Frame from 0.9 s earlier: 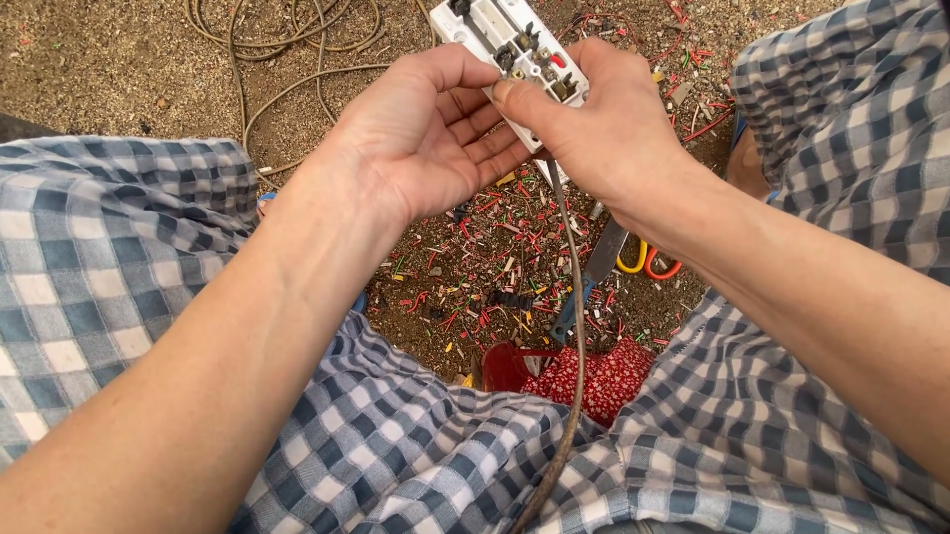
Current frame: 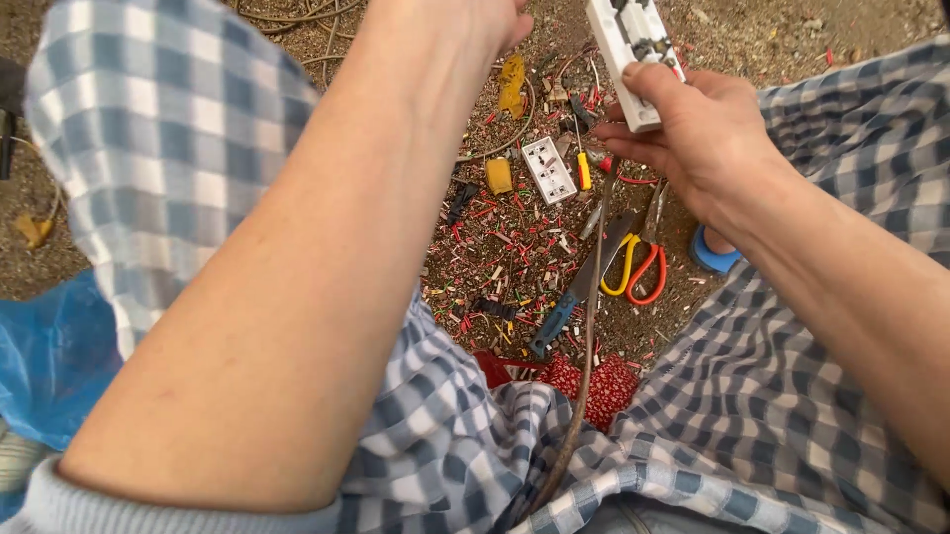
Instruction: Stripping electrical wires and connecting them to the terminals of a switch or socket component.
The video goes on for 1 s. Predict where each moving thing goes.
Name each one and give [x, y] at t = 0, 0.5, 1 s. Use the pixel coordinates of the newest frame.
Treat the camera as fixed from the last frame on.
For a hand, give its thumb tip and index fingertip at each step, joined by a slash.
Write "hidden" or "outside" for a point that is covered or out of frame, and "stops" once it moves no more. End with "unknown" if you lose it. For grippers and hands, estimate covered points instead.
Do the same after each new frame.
white open socket block: [635, 49] [670, 48] [614, 75]
right hand: [638, 75]/[630, 87] [675, 70]/[671, 84] [618, 93]/[617, 103]

